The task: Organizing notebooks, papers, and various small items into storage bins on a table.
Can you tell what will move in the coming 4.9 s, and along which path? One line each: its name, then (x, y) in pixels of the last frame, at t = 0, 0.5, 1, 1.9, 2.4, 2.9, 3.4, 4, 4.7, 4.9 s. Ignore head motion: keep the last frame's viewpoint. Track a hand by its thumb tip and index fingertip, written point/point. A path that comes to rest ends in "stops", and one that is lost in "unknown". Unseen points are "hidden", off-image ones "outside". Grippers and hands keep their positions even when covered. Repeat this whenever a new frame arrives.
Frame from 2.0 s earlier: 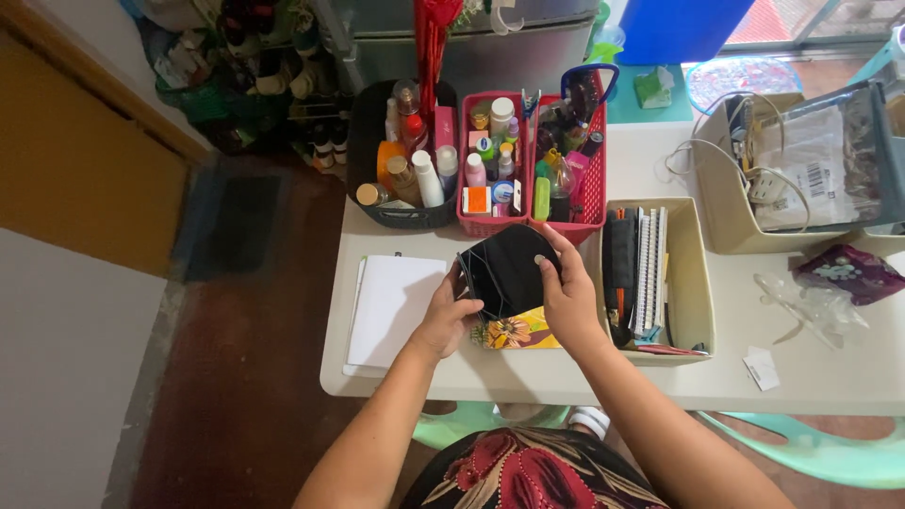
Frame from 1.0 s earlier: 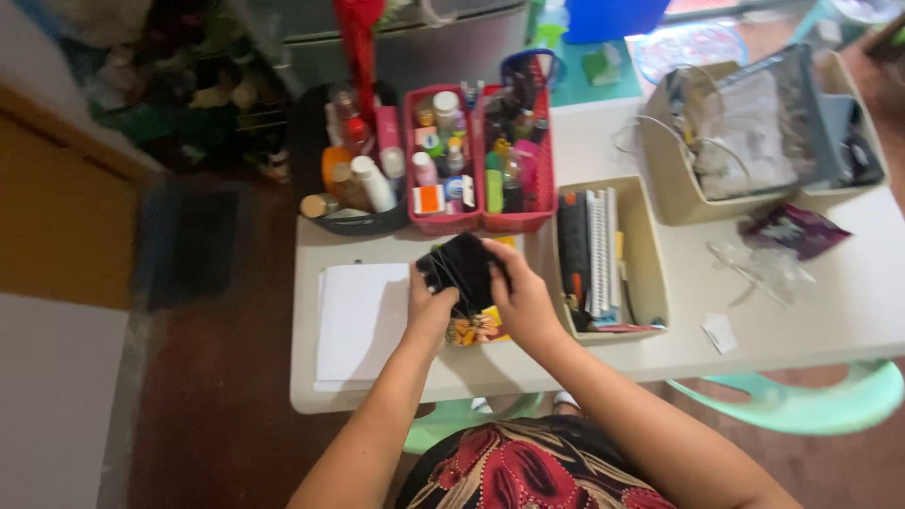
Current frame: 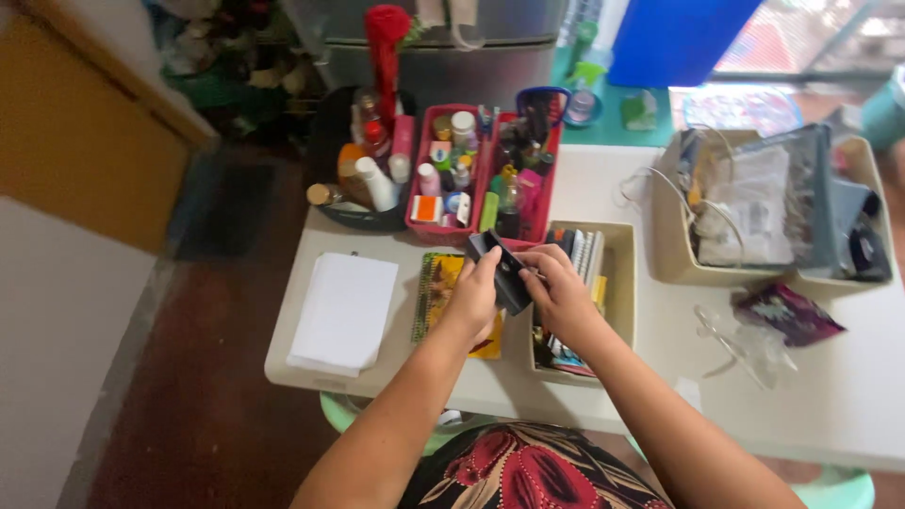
black wallet: (502, 273) (463, 279) (414, 272) (394, 300) stops
thin black cable: hidden hidden hidden (577, 345) (589, 315) (603, 280) (619, 238) (651, 264) hidden hidden
left hand: (493, 252)/(500, 246) (453, 252)/(463, 251) (405, 248)/(421, 247) (391, 291)/(381, 271) (395, 286)/(369, 262) (555, 302)/(557, 279) (594, 274)/(591, 266) (627, 300)/(636, 302) (589, 319)/(579, 290) (590, 322)/(589, 292)
right hand: (524, 275)/(516, 259) (477, 279)/(469, 264) (429, 271)/(423, 262) (439, 355)/(432, 344) (565, 305)/(565, 293) (579, 308)/(592, 304) (649, 224)/(646, 222) (697, 194)/(670, 194) (723, 214)/(758, 189) (656, 248)/(662, 227)

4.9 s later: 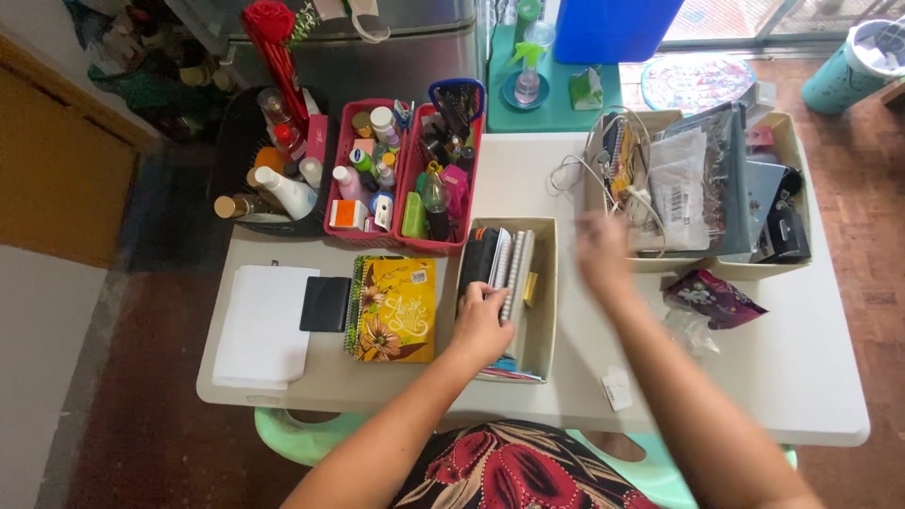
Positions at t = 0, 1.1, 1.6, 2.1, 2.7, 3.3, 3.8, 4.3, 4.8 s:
black pouch with orange zipper: (478, 259) (477, 274) (340, 316) (295, 334) (262, 336) stops
scissors: hidden hidden hidden hidden hidden (502, 258) (493, 165) (470, 139) hidden
left hand: (507, 324)/(507, 292) (461, 293)/(444, 259) (347, 336)/(322, 281) (287, 349)/(270, 302) (285, 348)/(253, 314) (364, 334)/(362, 300) (457, 338)/(459, 311) (419, 342)/(417, 318) (442, 331)/(448, 307)
right hand: (579, 240)/(584, 218) (503, 290)/(521, 275) (331, 320)/(338, 282) (363, 326)/(369, 304) (477, 292)/(477, 285) (498, 258)/(525, 227) (499, 169)/(514, 153) (474, 125)/(478, 113) (497, 293)/(494, 269)

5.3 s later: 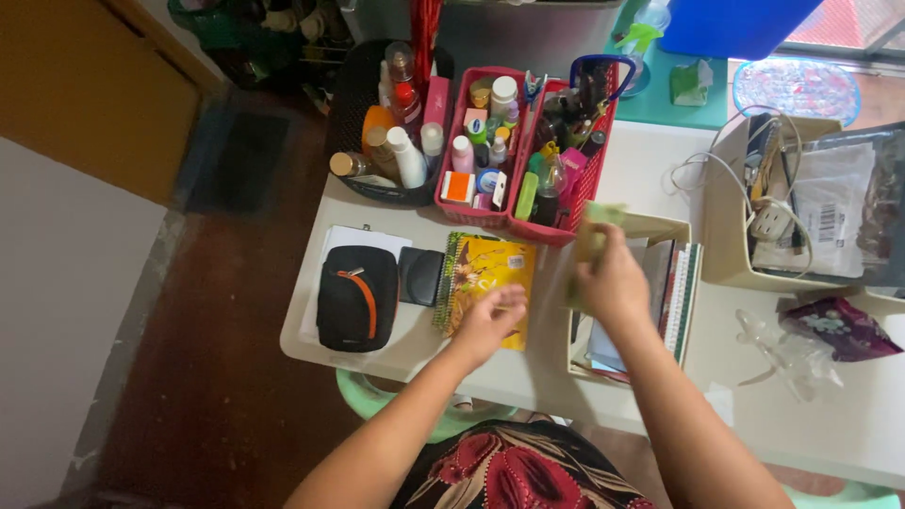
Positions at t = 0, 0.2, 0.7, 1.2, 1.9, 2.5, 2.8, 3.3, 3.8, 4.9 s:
translucent green pencil case: (593, 252) (448, 276) (420, 322) stops
slim black notebook: (584, 276) (584, 276) (579, 278) (620, 269) (511, 327) (495, 299) (575, 305) stops
folded white paper: hidden (614, 281) (614, 281) (614, 281) (614, 281) (614, 281) (614, 281) (607, 300) (588, 273) (514, 307)
green spiral notebooks: (680, 300) (680, 300) (680, 300) (680, 300) (680, 300) (680, 300) (680, 300) (680, 300) (680, 300) (591, 285)
left hand: (522, 315)/(523, 293) (463, 292)/(463, 279) (417, 347)/(413, 295) (467, 307)/(467, 283) (497, 278)/(534, 280) (501, 303)/(458, 263) (584, 304)/(589, 266) (552, 319)/(565, 272) (563, 287)/(560, 296) (486, 303)/(465, 266)
right hand: (585, 265)/(599, 227) (466, 307)/(477, 271) (586, 286)/(605, 269) (640, 292)/(678, 259) (578, 265)/(610, 242) (549, 330)/(562, 307) (573, 300)/(570, 302) (606, 259)/(607, 238) (614, 267)/(635, 220) (587, 299)/(625, 264)

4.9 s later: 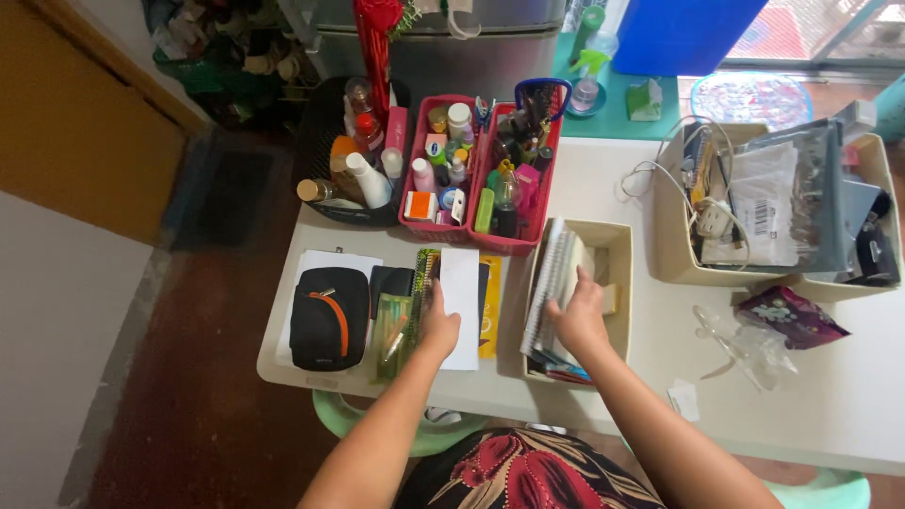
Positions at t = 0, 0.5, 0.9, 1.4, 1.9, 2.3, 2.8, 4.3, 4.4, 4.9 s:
Grade 1 writing pad: hidden hidden (547, 282) (537, 267) (460, 297) (458, 293) (458, 293) hidden hidden hidden
spiral notebook with sunset cover: hidden hidden (567, 299) (572, 312) (567, 302) (576, 288) (486, 285) (464, 350) stops
green spiral notebooks: (546, 287) (549, 283) (589, 273) (602, 265) (601, 260) (599, 272) (613, 264) (457, 268) (440, 285) (430, 306)
beige paper pad: (571, 269) (572, 271) (602, 268) (610, 259) (609, 257) (606, 259) hidden (475, 254) (472, 253) (441, 274)
long white receipt: hidden hidden hidden hidden hidden hidden hidden hidden (451, 259) (450, 293)
left hand: (456, 312)/(434, 277) (518, 321)/(531, 307) (536, 330)/(541, 307) (499, 286)/(500, 259) (435, 317)/(424, 294) (570, 317)/(564, 268) (450, 295)/(452, 265) (458, 274)/(462, 266) (432, 279)/(441, 276) (408, 302)/(418, 298)
right hand: (548, 302)/(581, 267) (531, 308)/(578, 278) (568, 299)/(607, 270) (570, 308)/(619, 269) (576, 293)/(598, 264) (579, 295)/(594, 258) (585, 304)/(609, 267) (485, 279)/(488, 261) (488, 275)/(491, 256) (464, 294)/(461, 255)

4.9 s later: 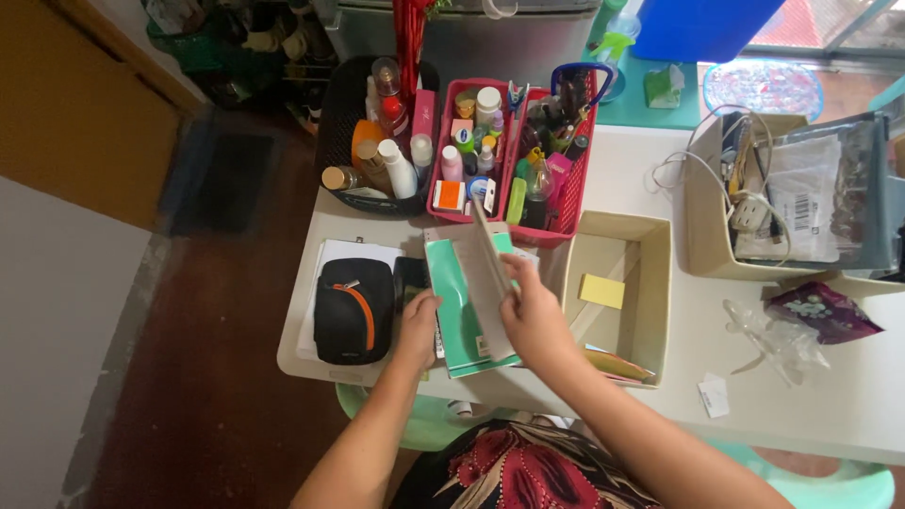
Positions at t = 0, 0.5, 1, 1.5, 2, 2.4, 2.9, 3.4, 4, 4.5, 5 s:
green spiral notebooks: (464, 304) (465, 320) (479, 310) (517, 266) stops
beige paper pad: (492, 276) (521, 282) (527, 289) (529, 291) (531, 283) (485, 295) (500, 298) stops
long white receipt: (481, 290) (476, 314) (503, 303) (504, 283) (472, 290) (413, 262) (442, 307) (547, 328) (688, 333) (686, 323) (729, 334)
left hand: (438, 299)/(448, 295) (428, 310)/(440, 307) (452, 298)/(459, 302) (490, 302)/(484, 273) (470, 274)/(471, 247) (418, 246)/(432, 235) (461, 253)/(490, 274) (578, 281)/(608, 292) (717, 356)/(722, 272) (732, 333)/(718, 267) (603, 310)/(608, 290)
right hand: (510, 295)/(508, 255) (537, 297)/(542, 260) (540, 308)/(547, 277) (540, 309)/(549, 280) (542, 308)/(553, 278) (467, 318)/(476, 296) (492, 268)/(500, 244) (619, 275)/(603, 277) outside/(878, 256) (762, 263)/(760, 251) (772, 291)/(768, 282)

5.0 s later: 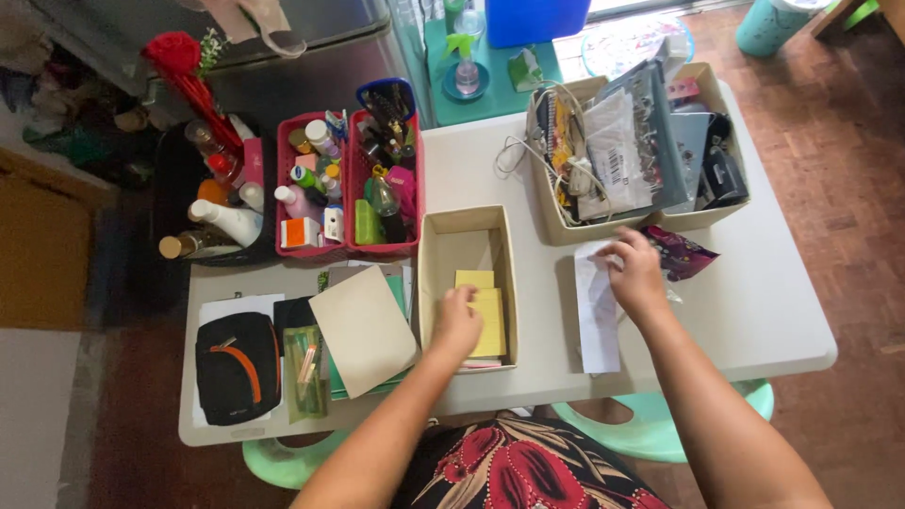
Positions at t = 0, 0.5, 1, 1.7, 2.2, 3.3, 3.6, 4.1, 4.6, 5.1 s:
long white receipt: (597, 307) (569, 312) (569, 312) (569, 312) (569, 312) (569, 312) (569, 312) (569, 312) (569, 312) (580, 340)
large yellow notepad: (484, 322) (486, 326) (346, 287) (340, 340) (302, 326) stops
pink cartoon card: (481, 363) (481, 363) (481, 363) (403, 298) (294, 346) stops
small yellow sticky note pad: (474, 280) (474, 280) (474, 280) (474, 280) (474, 280) (349, 330) (336, 327) (338, 331) (341, 335) (344, 339)
small blue lighter: hidden hidden hidden (421, 337) (421, 337) (421, 337) (436, 309) (344, 296) (373, 260) (394, 233)
left hand: (473, 314)/(476, 293) (468, 301)/(474, 292) (328, 296)/(321, 273) (343, 321)/(328, 295) (354, 333)/(331, 303) (358, 342)/(346, 313) (375, 330)/(372, 308) (360, 289)/(355, 284) (360, 329)/(357, 312) (427, 338)/(417, 300)
right hand: (610, 260)/(605, 252) (529, 294)/(521, 286) (460, 305)/(462, 281) (434, 289)/(446, 269) (403, 261)/(416, 255) (469, 321)/(468, 310) (482, 311)/(483, 307) (385, 297)/(386, 287) (399, 247)/(395, 247) (549, 282)/(553, 274)

